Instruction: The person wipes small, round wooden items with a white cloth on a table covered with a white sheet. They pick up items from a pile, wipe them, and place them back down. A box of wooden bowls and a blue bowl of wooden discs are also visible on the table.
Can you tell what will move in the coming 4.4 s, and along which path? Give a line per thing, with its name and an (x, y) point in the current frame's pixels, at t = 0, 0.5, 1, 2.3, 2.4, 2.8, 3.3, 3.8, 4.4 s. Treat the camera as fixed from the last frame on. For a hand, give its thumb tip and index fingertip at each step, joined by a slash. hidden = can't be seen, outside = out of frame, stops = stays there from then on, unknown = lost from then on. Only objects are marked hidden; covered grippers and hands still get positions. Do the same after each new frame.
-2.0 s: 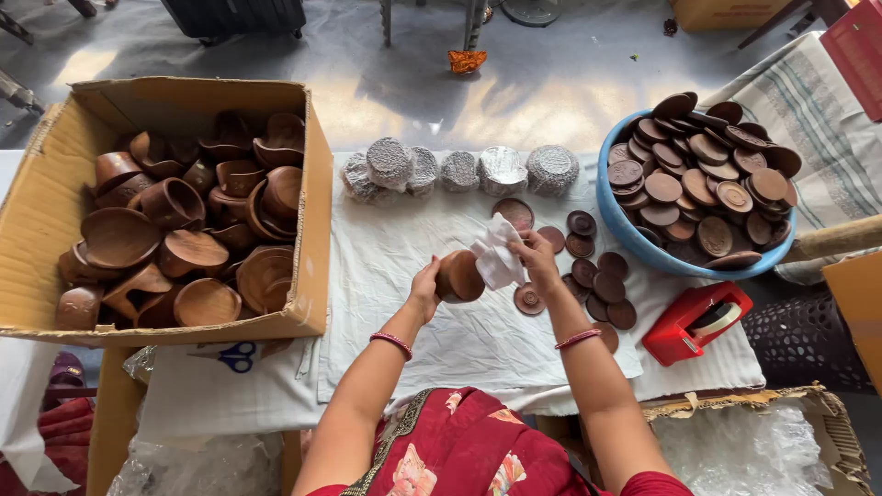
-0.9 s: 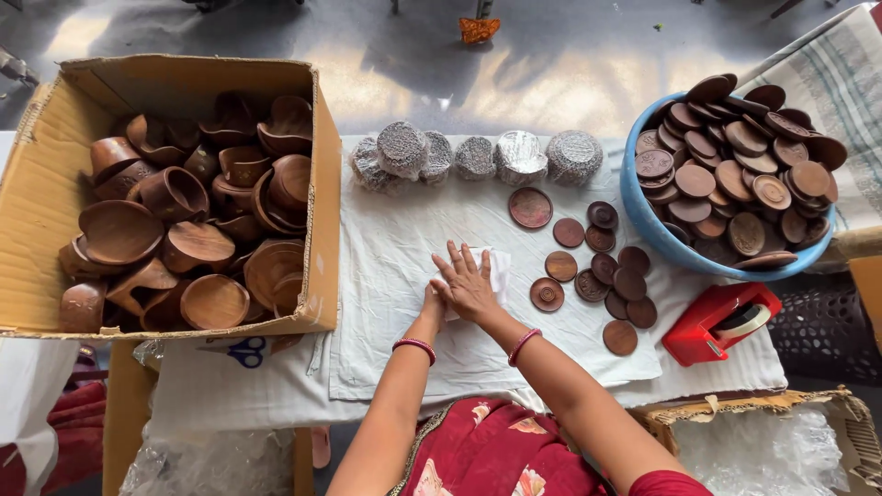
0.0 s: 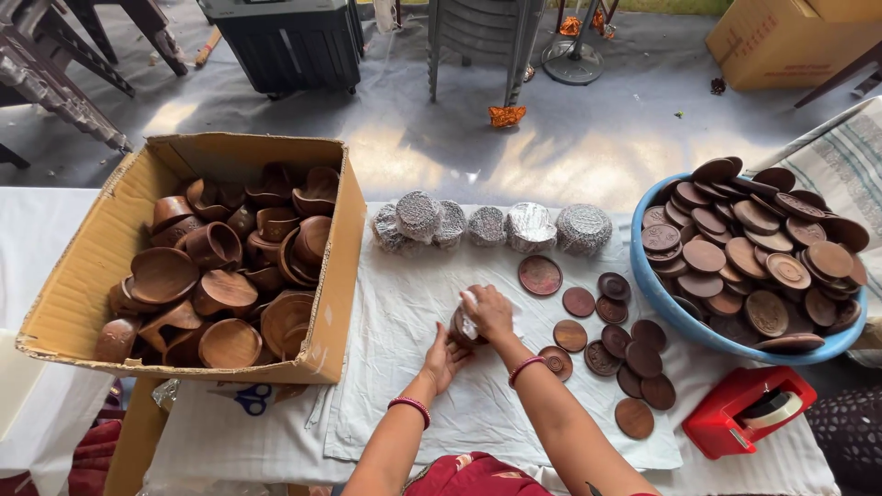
white wiping cloth: (467, 314) (486, 310) (494, 334) (484, 332) (482, 334) (461, 322) (482, 331) (480, 312) (458, 335)
left hand: (439, 320)/(464, 323) (429, 317)/(462, 321) (454, 324)/(469, 322) (453, 329)/(464, 328) (456, 329)/(467, 328) (448, 329)/(465, 331) (454, 326)/(467, 325) (438, 326)/(460, 330) (444, 326)/(465, 328)
right hand: (462, 296)/(470, 288) (442, 318)/(439, 303) (455, 331)/(461, 305) (479, 313)/(499, 287) (469, 331)/(487, 301) (433, 298)/(451, 272) (467, 339)/(476, 310) (474, 307)/(489, 286) (429, 320)/(444, 315)

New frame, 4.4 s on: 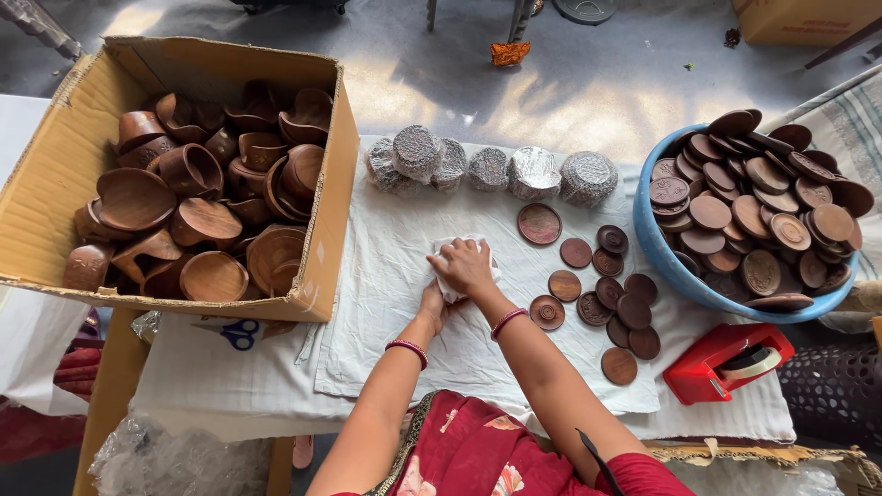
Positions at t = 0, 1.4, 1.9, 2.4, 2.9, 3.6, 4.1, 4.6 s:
small round wooden bowl: (459, 287) hidden (458, 264) (460, 262) (461, 260) (458, 262) (456, 278) (459, 263)
white wiping cloth: (456, 274) (475, 245) (464, 243) (475, 249) (476, 245) (455, 239) (460, 242) (465, 233)
left hand: (442, 266)/(462, 269) (437, 241)/(456, 244) (441, 241)/(458, 247) (417, 237)/(451, 244) (441, 243)/(460, 246) (442, 242)/(455, 246) (429, 244)/(452, 253) (435, 240)/(458, 248)
right hand: (429, 257)/(443, 254) (442, 282)/(447, 247) (458, 239)/(459, 229) (433, 254)/(436, 247) (472, 257)/(476, 232) (458, 229)/(465, 227) (447, 273)/(440, 254) (458, 234)/(464, 228)

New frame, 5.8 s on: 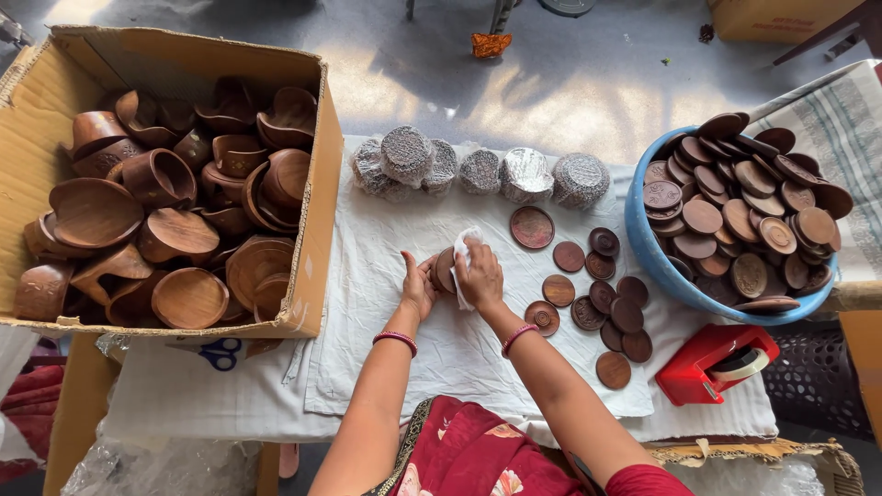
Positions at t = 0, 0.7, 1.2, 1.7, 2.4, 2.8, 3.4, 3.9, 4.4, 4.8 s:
white wiping cloth: (464, 258) (444, 271) (463, 252) (463, 263) (449, 258) (457, 269) (462, 253) (462, 254) (462, 251) (438, 248)
left hand: (401, 252)/(443, 255) (401, 252)/(441, 254) (430, 252)/(447, 254) (401, 249)/(443, 252) (422, 252)/(445, 253) (398, 253)/(437, 250) (431, 250)/(446, 252) (393, 254)/(435, 249) (426, 252)/(444, 252) (402, 254)/(437, 250)
right hand: (456, 258)/(464, 243) (428, 249)/(436, 246) (453, 284)/(458, 252) (421, 265)/(427, 256) (446, 303)/(435, 277) (419, 267)/(424, 262) (460, 281)/(455, 253) (421, 279)/(421, 270) (456, 252)/(463, 235) (434, 286)/(421, 265)

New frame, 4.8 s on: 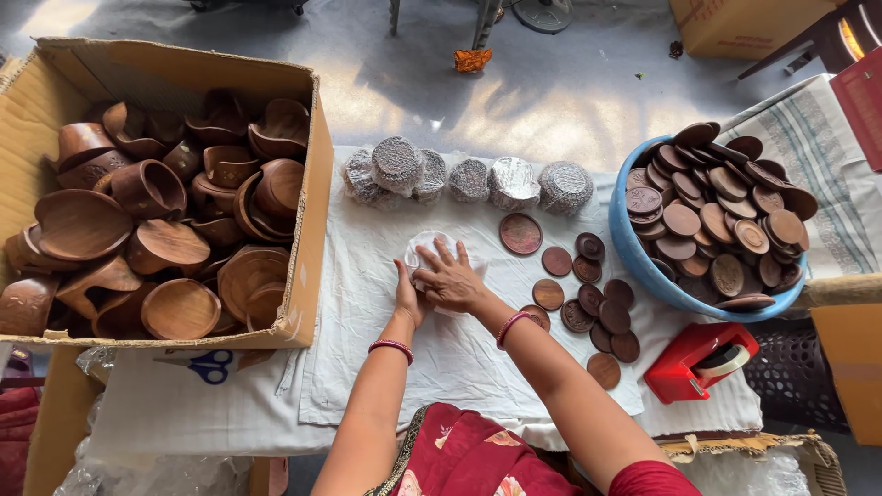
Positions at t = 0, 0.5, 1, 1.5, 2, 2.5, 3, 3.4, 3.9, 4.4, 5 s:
small round wooden bowl: (426, 285) (437, 267) (471, 273) (463, 265) (461, 274) (454, 283) (453, 283) (456, 290) (454, 282) (450, 285) (450, 290)
white wiping cloth: (430, 252) (432, 246) (501, 291) (446, 262) (447, 271) (447, 284) (456, 274) (463, 279) (469, 277) (484, 279) (463, 274)
left hand: (394, 259)/(427, 256) (402, 252)/(433, 253) (461, 268)/(464, 266) (458, 302)/(432, 254) (445, 299)/(432, 248) (450, 322)/(439, 252) (447, 305)/(436, 257) (451, 309)/(443, 270) (442, 310)/(437, 268) (440, 300)/(425, 257) (461, 324)/(426, 259)
right hand: (427, 289)/(414, 269) (435, 236)/(439, 237) (514, 257)/(512, 269) (439, 274)/(446, 258) (437, 304)/(447, 291) (452, 321)/(448, 306) (438, 304)/(453, 298) (435, 308)/(451, 284) (454, 311)/(445, 291) (427, 303)/(456, 297) (463, 273)/(468, 268)

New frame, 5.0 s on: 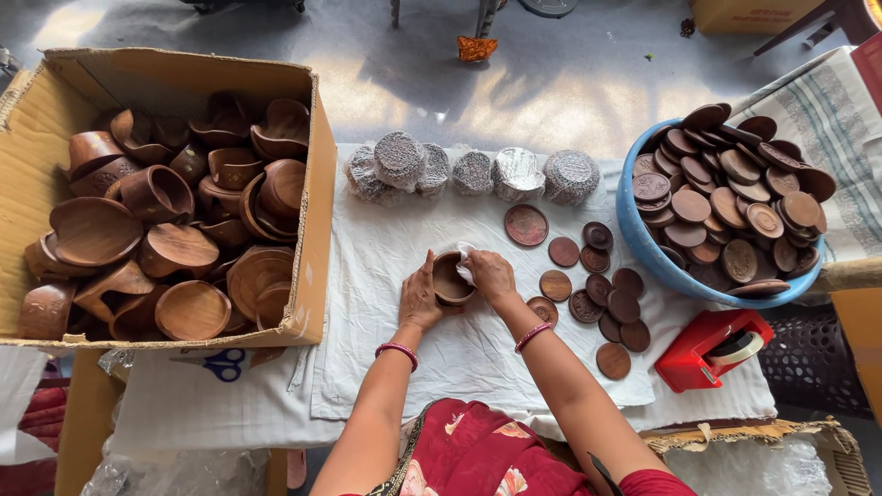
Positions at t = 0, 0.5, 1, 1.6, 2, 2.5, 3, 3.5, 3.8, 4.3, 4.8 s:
small round wooden bowl: (452, 278) (455, 273) (452, 274) (469, 279) (462, 272) (438, 275) (433, 287) (428, 284) (434, 279) (429, 293) (431, 281)
white wiping cloth: (464, 262) (471, 280) (468, 277) (494, 286) (482, 279) (451, 263) (454, 272) (454, 252) (443, 271) (452, 291) (444, 274)
left hand: (464, 312)/(426, 249) (456, 301)/(425, 247) (452, 294)/(420, 246) (460, 315)/(450, 262) (445, 266)/(454, 269) (416, 260)/(436, 263) (407, 268)/(432, 265) (390, 262)/(430, 262) (422, 259)/(433, 260) (402, 259)/(427, 262) (416, 260)/(432, 258)
right hand: (464, 261)/(469, 256) (442, 283)/(443, 276) (442, 278)/(445, 280) (513, 252)/(503, 257) (487, 262)/(495, 256) (444, 249)/(450, 232) (421, 277)/(421, 262) (426, 303)/(422, 287) (433, 249)/(441, 244) (423, 288)/(420, 263) (440, 247)/(451, 248)

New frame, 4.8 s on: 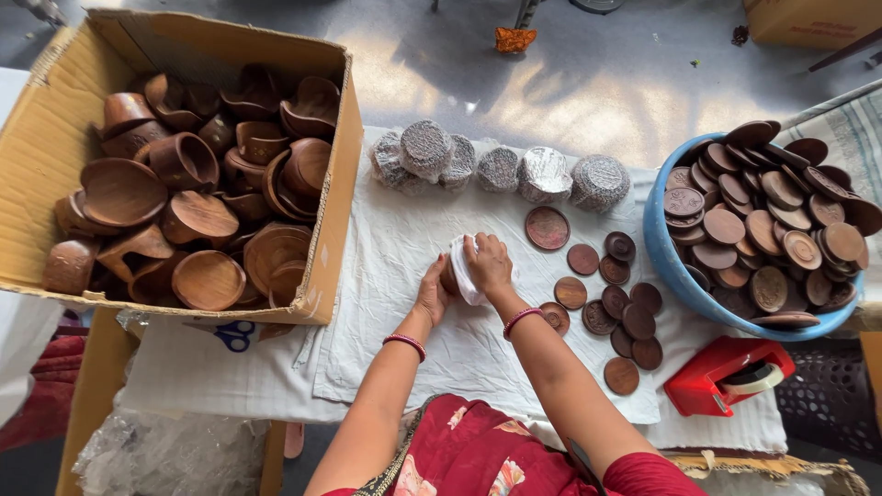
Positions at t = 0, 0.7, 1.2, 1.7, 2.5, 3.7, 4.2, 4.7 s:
small round wooden bowl: (451, 276) (447, 285) (445, 292) (445, 272) hidden (477, 296) (459, 287) (461, 285)
white wiping cloth: (464, 270) (449, 269) (475, 262) (459, 265) (445, 267) (494, 297) (482, 309) (491, 297)
left hand: (438, 253)/(454, 252) (410, 252)/(451, 251) (417, 254)/(448, 256) (413, 251)/(452, 252) (410, 251)/(442, 252) (476, 251)/(488, 269) (457, 261)/(459, 273) (450, 261)/(456, 261)
right hand: (464, 242)/(474, 243) (438, 247)/(445, 241) (442, 280)/(436, 259) (456, 240)/(465, 234) (436, 242)/(445, 238) (499, 256)/(477, 270) (481, 278)/(480, 261) (446, 293)/(451, 286)

